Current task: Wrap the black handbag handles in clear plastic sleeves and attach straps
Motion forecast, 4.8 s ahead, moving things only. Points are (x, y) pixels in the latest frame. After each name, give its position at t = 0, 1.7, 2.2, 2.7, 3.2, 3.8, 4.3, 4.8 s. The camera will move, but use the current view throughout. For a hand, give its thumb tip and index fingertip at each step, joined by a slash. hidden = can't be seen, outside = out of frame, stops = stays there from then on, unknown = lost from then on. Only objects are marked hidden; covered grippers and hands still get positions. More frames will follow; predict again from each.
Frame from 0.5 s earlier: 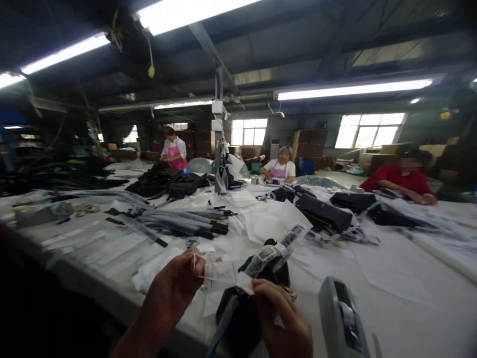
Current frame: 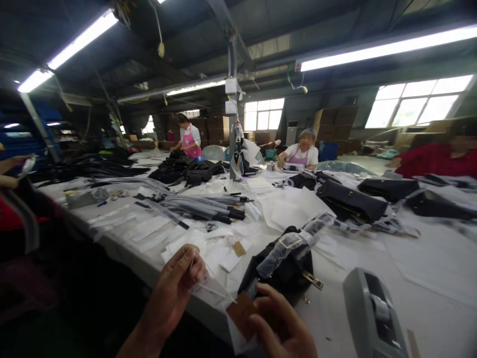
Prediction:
white plastic tag loop: (215, 286) hidden hidden (271, 343) (275, 304) (278, 274) (271, 271) (263, 267)
black handbag with plastic-wrapped strap: (282, 271) (282, 271) (282, 271) (282, 271) (267, 294) (264, 294) (263, 303) (258, 305)

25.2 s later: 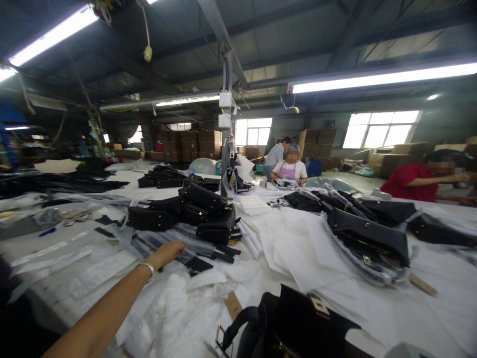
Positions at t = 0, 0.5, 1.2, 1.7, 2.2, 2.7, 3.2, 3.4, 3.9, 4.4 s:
black strap in clear plastic sleeve: (175, 254) (179, 249) (235, 303) (255, 342) outside outside outside outside outside outside
left hand: (185, 256)/(186, 252) (188, 242)/(188, 238) (251, 290)/(248, 292) (243, 309)/(238, 313) outside outside outside outside outside outside

